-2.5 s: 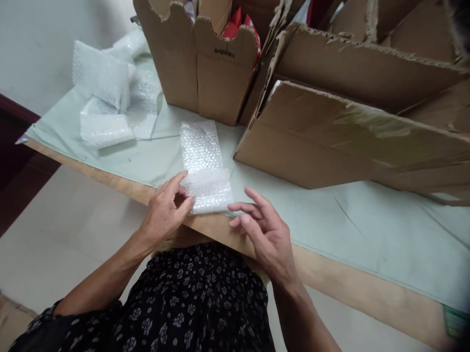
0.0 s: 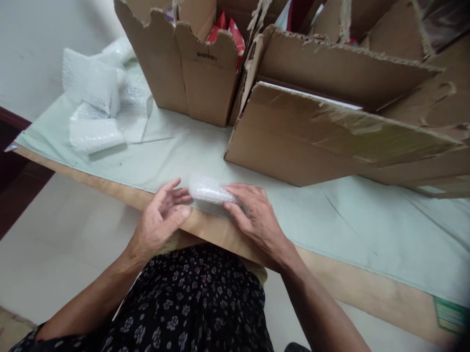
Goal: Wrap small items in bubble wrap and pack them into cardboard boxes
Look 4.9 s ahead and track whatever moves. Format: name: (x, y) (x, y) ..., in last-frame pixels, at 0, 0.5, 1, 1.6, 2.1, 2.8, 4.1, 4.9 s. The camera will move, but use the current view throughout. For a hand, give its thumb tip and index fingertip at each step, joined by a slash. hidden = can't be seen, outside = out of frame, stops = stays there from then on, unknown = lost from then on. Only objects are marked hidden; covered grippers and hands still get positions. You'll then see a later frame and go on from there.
small bubble wrap sheet: (210, 191) (242, 221) (452, 109) (406, 108) (379, 107) outside stops
cardboard box with white carton: (330, 122) (330, 122) (330, 122) (330, 122) (330, 122) (329, 128) outside outside
left hand: (190, 204)/(184, 179) (230, 223)/(226, 179) (240, 167)/(230, 136) (238, 171)/(232, 144) (239, 169)/(232, 141) (253, 165)/(234, 121) (328, 203)/(328, 144) (346, 200)/(339, 169)
right hand: (224, 202)/(216, 191) (261, 229)/(257, 210) outside unknown

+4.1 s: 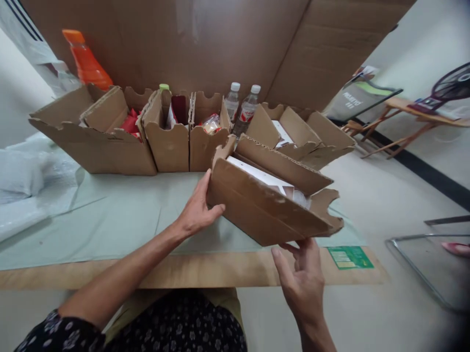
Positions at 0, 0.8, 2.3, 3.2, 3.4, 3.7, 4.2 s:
cardboard box with white carton: (268, 198) (273, 185) (247, 131) stops
cardboard box with rice cracker pack: (209, 135) (209, 135) (209, 135) (212, 155) (242, 202) (264, 225) (210, 172)
left hand: (222, 209)/(210, 173) (237, 203)/(231, 184) (236, 217)/(232, 188) (173, 255)/(178, 239) (166, 241)/(166, 222) (193, 242)/(186, 205) (177, 207)/(164, 181)
right hand: (273, 248)/(293, 227) (269, 224)/(271, 222) (217, 148)/(213, 134) (218, 171)/(212, 174) (285, 241)/(278, 230) (293, 283)/(303, 259) (241, 210)/(244, 194)

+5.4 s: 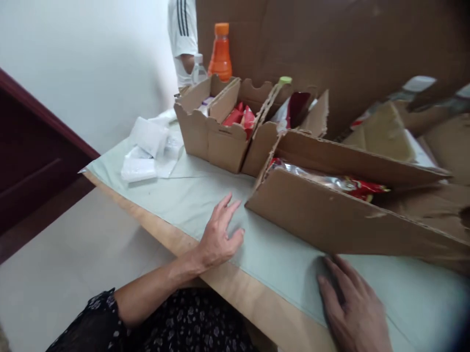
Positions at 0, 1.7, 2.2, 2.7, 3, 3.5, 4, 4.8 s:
wide bubble wrap sheet: (149, 136) outside (255, 267) (259, 266) (257, 266) (267, 299) (273, 281) (280, 288)
left hand: (237, 226)/(239, 200) (155, 297)/(186, 286) (226, 223)/(236, 211) (229, 255)/(242, 241) (208, 295)/(234, 269) (212, 291)/(227, 287) (236, 249)/(229, 251) (239, 257)/(235, 229)
right hand: (321, 275)/(322, 258) (267, 339)/(246, 285) (336, 287)/(351, 275) (299, 310)/(302, 281) (281, 349)/(273, 314) outside (310, 316)/(331, 292) (326, 307)/(335, 296)

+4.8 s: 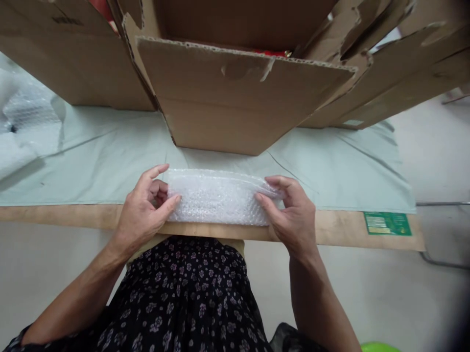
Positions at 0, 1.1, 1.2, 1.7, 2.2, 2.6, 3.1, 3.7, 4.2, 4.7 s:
cardboard box with rice cracker pack: (235, 83) (235, 83) (235, 83) (235, 83) (235, 83) (235, 83) (235, 83) (235, 83) (238, 82) (232, 93)
wide bubble wrap sheet: (219, 198) (193, 212) (193, 214) (196, 202) (191, 209) (192, 204) (187, 208) (213, 241) (250, 167) (324, 23)
left hand: (179, 194)/(168, 170) (163, 253)/(168, 231) (171, 248)/(185, 233) (183, 218)/(185, 193) (181, 236)/(193, 217) (182, 206)/(184, 187) (164, 235)/(176, 219) (201, 242)/(214, 218) (176, 115)/(182, 100) (180, 133)/(183, 125)
right hand: (258, 193)/(263, 181) (202, 251)/(190, 237) (199, 259)/(193, 236) (212, 246)/(202, 238) (208, 232)/(195, 224) (204, 226)/(203, 208) (205, 219)/(196, 207) (228, 236)/(225, 226) unknown

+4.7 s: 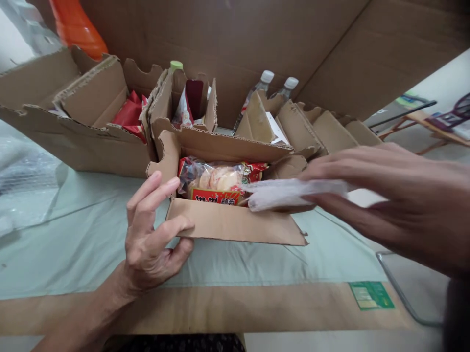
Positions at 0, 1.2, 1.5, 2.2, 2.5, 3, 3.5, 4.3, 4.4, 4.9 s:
cardboard box with rice cracker pack: (228, 191) (234, 205) (136, 290) (261, 234) (260, 225) (262, 203) (258, 199) (238, 141) (236, 133) (236, 133)
wide bubble wrap sheet: (290, 194) (264, 210) (264, 210) (264, 210) (264, 210) (264, 210) hidden hidden hidden hidden
left hand: (185, 228)/(191, 228) (194, 245)/(182, 212) (117, 303)/(91, 259) (203, 222)/(187, 186) (219, 249)/(206, 209) (219, 226)/(214, 190) (221, 237)/(216, 189) (206, 214)/(203, 187) (206, 215)/(204, 188) (184, 194)/(187, 187)
right hand: (288, 181)/(287, 187) (267, 251)/(273, 231) (235, 307)/(243, 263) (282, 295)/(304, 264) (265, 257)/(264, 242) (254, 241)/(256, 238) (250, 241)/(252, 243) (216, 196)/(215, 176) (218, 196)/(216, 174) (193, 160)/(193, 121)

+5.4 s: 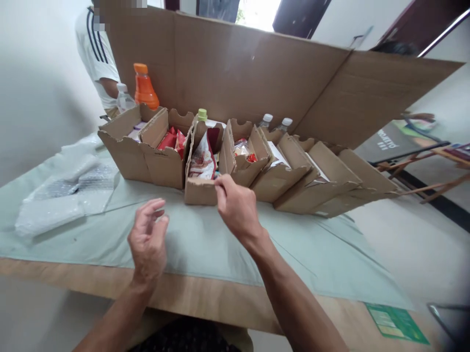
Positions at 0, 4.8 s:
cardboard box with red and white pouch: (203, 166) (230, 212)
folded bubble wrap sheet: (48, 215) (76, 220)
left hand: (166, 213)/(164, 203) (88, 247)/(83, 247)
right hand: (217, 186)/(212, 187) outside

